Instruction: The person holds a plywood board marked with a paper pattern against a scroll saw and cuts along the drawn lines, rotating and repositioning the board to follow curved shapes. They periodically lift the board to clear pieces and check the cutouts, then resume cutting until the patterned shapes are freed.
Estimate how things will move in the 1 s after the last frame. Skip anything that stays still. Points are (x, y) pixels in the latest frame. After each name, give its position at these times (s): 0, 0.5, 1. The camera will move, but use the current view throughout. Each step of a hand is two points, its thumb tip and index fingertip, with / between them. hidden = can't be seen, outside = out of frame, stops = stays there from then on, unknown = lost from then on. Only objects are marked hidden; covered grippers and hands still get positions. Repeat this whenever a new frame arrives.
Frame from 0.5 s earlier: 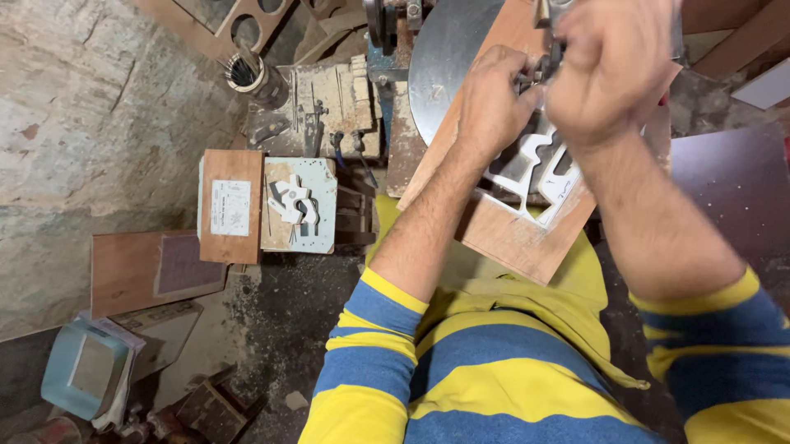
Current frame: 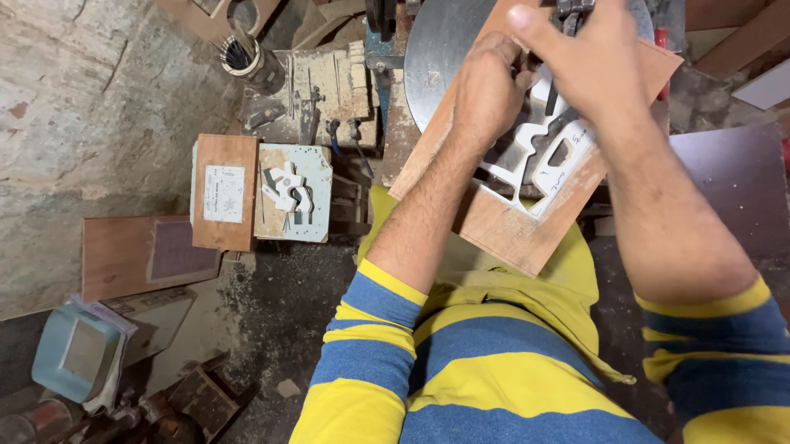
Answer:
left hand: (531, 76)/(516, 69) (532, 74)/(513, 73) (457, 57)/(455, 35)
right hand: (521, 20)/outside (528, 21)/(559, 4) outside

